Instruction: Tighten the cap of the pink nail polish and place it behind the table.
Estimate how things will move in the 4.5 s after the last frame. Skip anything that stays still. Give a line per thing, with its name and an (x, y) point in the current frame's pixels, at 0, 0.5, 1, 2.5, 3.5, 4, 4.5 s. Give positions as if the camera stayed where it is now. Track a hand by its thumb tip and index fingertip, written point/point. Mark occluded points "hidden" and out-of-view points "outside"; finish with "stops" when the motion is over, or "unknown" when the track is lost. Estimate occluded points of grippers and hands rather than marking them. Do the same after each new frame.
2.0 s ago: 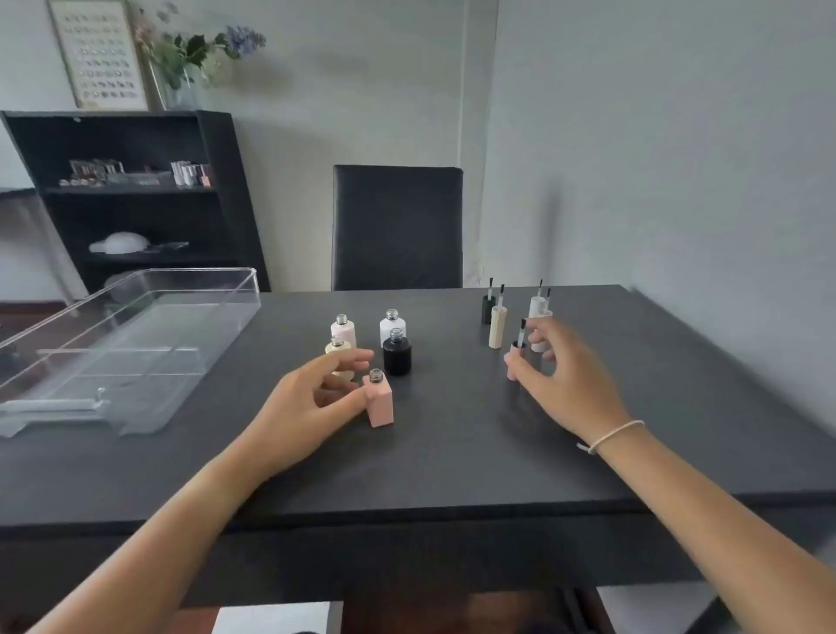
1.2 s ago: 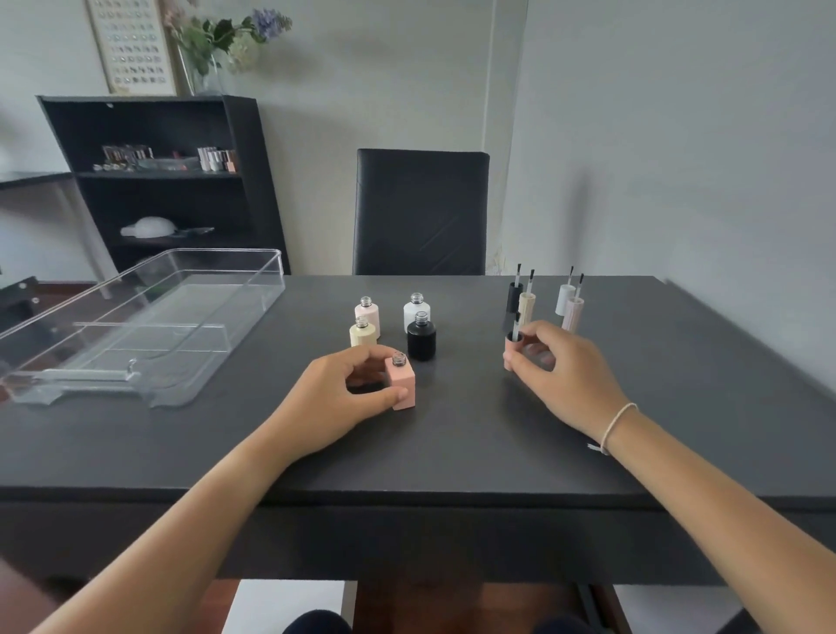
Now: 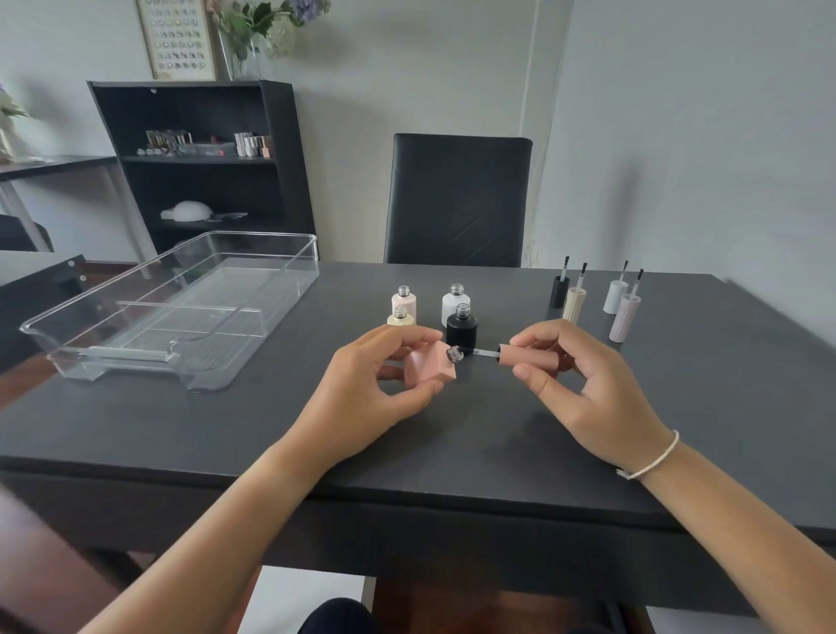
pink brush cap: (528, 357) (525, 357) (503, 361) (486, 368) stops
left hand: (439, 383)/(447, 336) (439, 385)/(448, 338) (441, 394)/(455, 346) (445, 398)/(461, 349) stops
right hand: (514, 368)/(511, 350) (515, 367)/(509, 349) (501, 371)/(483, 349) (489, 377)/(484, 350) (492, 370)/(495, 372) stops

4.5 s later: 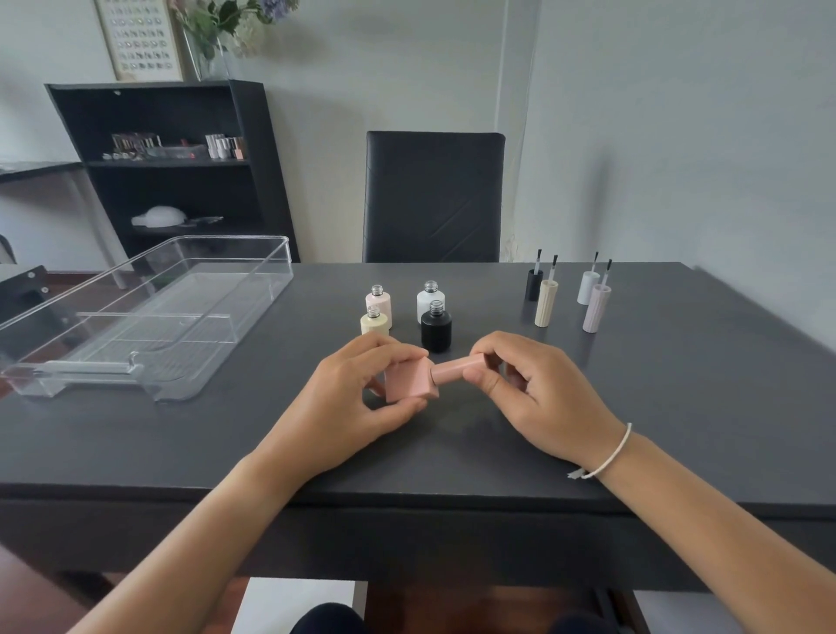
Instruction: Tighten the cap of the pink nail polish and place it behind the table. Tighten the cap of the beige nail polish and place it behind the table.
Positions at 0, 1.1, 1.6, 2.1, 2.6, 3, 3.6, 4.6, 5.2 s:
pink square nail polish bottle: (410, 380) (473, 263) (473, 276) stops
pink brush cap: (457, 370) (475, 234) (476, 246) stops
beige nail polish bottle: (374, 324) (374, 324) (374, 324) (374, 324) (377, 331) (378, 333) (389, 333) (400, 343) (408, 352)
beige brush cap: (546, 303) (546, 303) (546, 303) (546, 303) (546, 303) (540, 304) (489, 322) (473, 322) (460, 339)
left hand: (422, 401)/(435, 354) (432, 407)/(430, 377) (432, 404)/(430, 377) (398, 360)/(396, 342) (387, 342)/(360, 310) (388, 335)/(374, 315) (404, 347)/(399, 314) (416, 360)/(422, 324) (423, 368)/(430, 331)
right hand: (464, 364)/(471, 372) (482, 216)/(469, 223) (483, 228)/(471, 227) (528, 238)/(525, 238) (533, 290)/(554, 263) (529, 297)/(534, 295) (475, 325)/(457, 310) (466, 333)/(452, 315) (456, 327)/(449, 332)

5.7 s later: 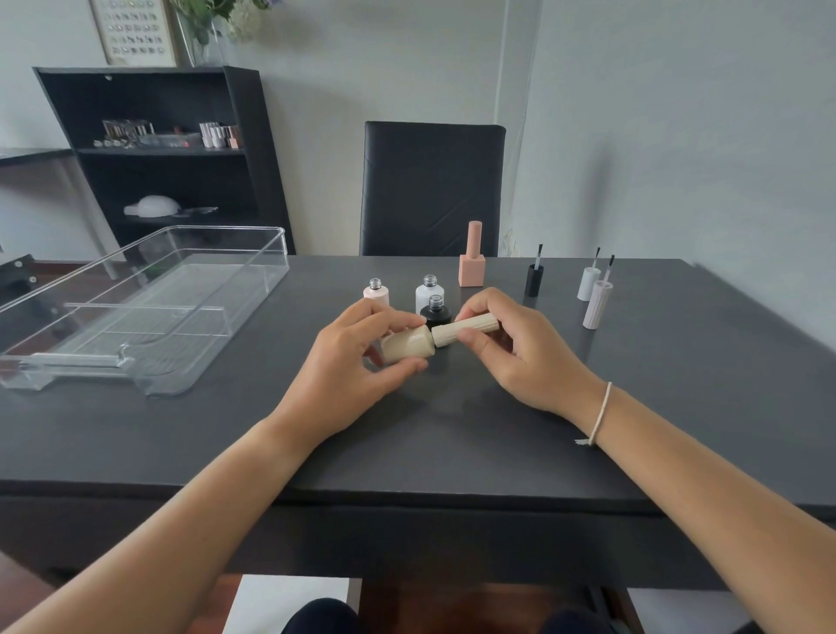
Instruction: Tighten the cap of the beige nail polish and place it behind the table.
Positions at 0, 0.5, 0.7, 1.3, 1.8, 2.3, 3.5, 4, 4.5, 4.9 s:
beige nail polish bottle: (408, 344) (406, 341) (406, 340) (406, 340) (405, 341) (406, 340) (467, 299) (439, 258) (434, 267) (435, 268)
beige brush cap: (465, 328) (464, 326) (462, 324) (459, 324) (459, 324) (459, 325) (502, 260) (445, 224) (435, 235) (436, 234)
left hand: (422, 360)/(428, 320) (422, 354)/(426, 316) (423, 353)/(427, 315) (422, 353)/(426, 315) (423, 352)/(427, 315) (423, 354)/(428, 314) (396, 341)/(403, 339) (405, 359)/(409, 346) stops
right hand: (457, 331)/(459, 330) (463, 335)/(460, 324) (460, 322)/(461, 325) (468, 311)/(467, 321) (470, 309)/(471, 330) (470, 308)/(474, 330) (512, 244)/(512, 254) (450, 199)/(442, 203) (438, 212)/(430, 213) (463, 207)/(448, 200)

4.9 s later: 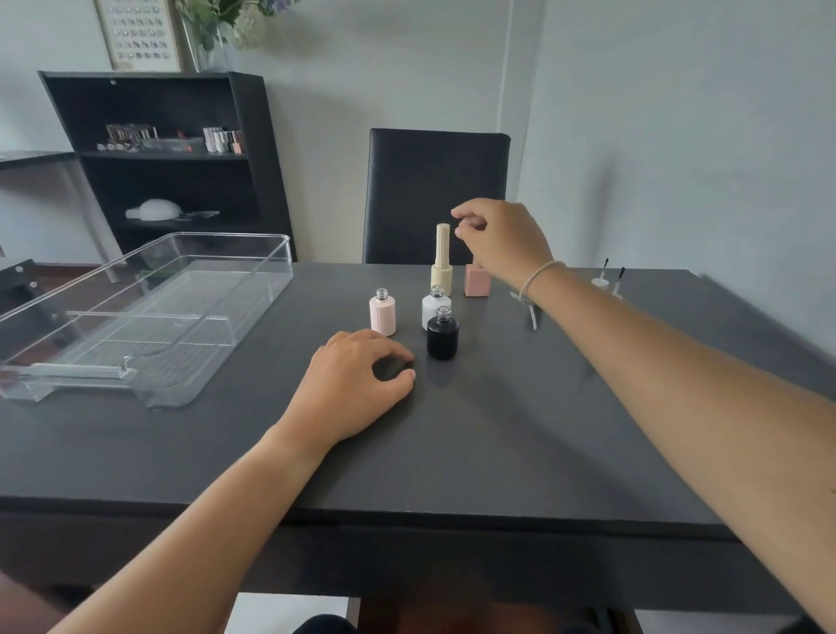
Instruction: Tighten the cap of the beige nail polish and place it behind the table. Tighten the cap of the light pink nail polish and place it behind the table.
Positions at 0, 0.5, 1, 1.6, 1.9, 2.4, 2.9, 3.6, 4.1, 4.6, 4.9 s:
light pink nail polish bottle: (383, 315) (395, 322) (383, 313) (396, 306) (394, 307) (401, 314) (407, 311) stops
light pink brush cap: hidden hidden (598, 306) (530, 297) (495, 283) (496, 294) (500, 294) (491, 291) (468, 291) stops
left hand: (410, 368)/(417, 357) (387, 340)/(384, 311) (393, 318)/(367, 282) (404, 311)/(398, 288) (406, 313)/(400, 277) (421, 319)/(414, 292) (421, 318)/(414, 290) (420, 319)/(418, 289) (424, 317)/(424, 288) (424, 319)/(428, 289) (428, 320)/(430, 290)
right hand: (471, 219)/(455, 211) (568, 297)/(563, 300) (589, 307)/(602, 302) (527, 282)/(523, 284) (480, 278)/(466, 271) (473, 289)/(475, 292) (476, 288)/(480, 291) (475, 299)/(468, 285) (475, 296)/(455, 281) (467, 285)/(459, 289) (469, 290)/(453, 291)

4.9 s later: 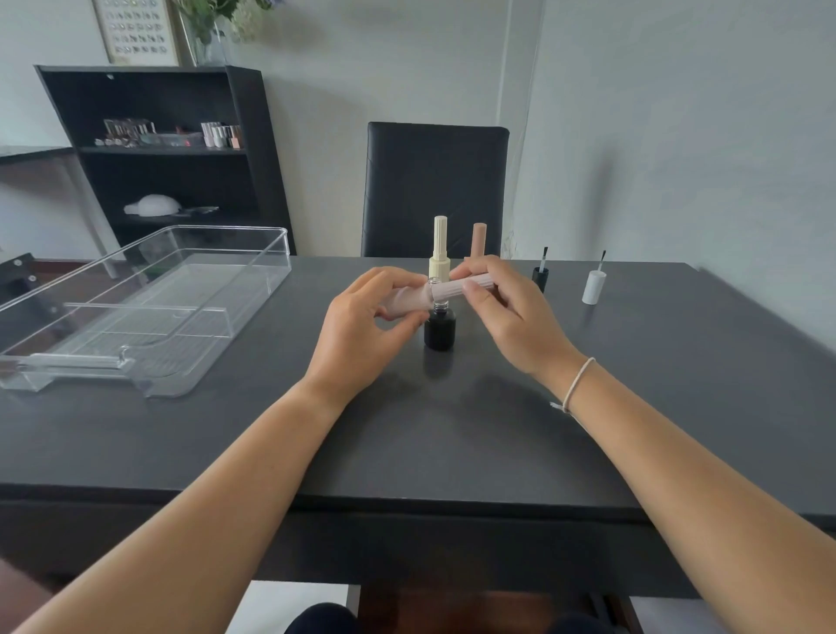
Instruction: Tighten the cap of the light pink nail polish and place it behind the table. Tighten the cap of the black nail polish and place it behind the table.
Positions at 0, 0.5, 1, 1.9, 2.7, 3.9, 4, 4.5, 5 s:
light pink nail polish bottle: (408, 301) (408, 300) (407, 300) (407, 300) (416, 297) (415, 274) stops
light pink brush cap: (462, 286) (459, 287) (458, 286) (458, 287) (463, 275) (416, 238) stops
left hand: (424, 310)/(427, 280) (426, 309)/(428, 280) (425, 311)/(426, 280) (425, 311)/(426, 279) (425, 315)/(417, 267) (389, 342)/(388, 331) (389, 342)/(388, 331) (390, 342)/(389, 332) (445, 332)/(425, 294)
right hand: (466, 281)/(450, 282) (467, 268)/(460, 279) (471, 276)/(472, 289) (476, 279)/(479, 288) (479, 264)/(475, 272) (420, 213)/(411, 212) (422, 212)/(412, 211) (471, 234)/(461, 231) (543, 269)/(555, 249)

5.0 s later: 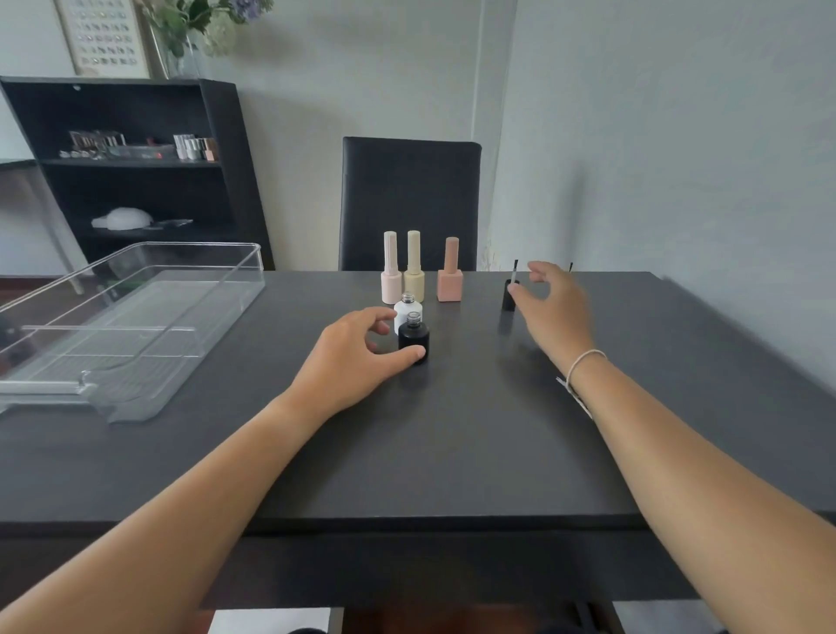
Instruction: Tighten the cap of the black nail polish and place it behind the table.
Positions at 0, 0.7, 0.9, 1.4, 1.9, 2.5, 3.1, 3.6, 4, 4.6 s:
black nail polish bottle: (414, 341) (411, 342) (405, 336) (400, 328) (403, 331) (405, 337) stops
black brush cap: (509, 295) (496, 299) (474, 304) (462, 305) (454, 309) (436, 326) (435, 324) (434, 320) (437, 328) (438, 328)
left hand: (420, 347)/(400, 309) (426, 346)/(410, 324) (419, 342)/(410, 314) (416, 342)/(407, 305) (421, 347)/(410, 312) (421, 350)/(416, 317) stops
right hand: (515, 282)/(526, 263) (498, 291)/(501, 285) (477, 294)/(479, 289) (466, 298)/(457, 295) (457, 306)/(451, 303) (434, 321)/(430, 317) (439, 324)/(427, 316) (445, 324)/(434, 312) (438, 320)/(435, 321) (438, 316)/(435, 316)

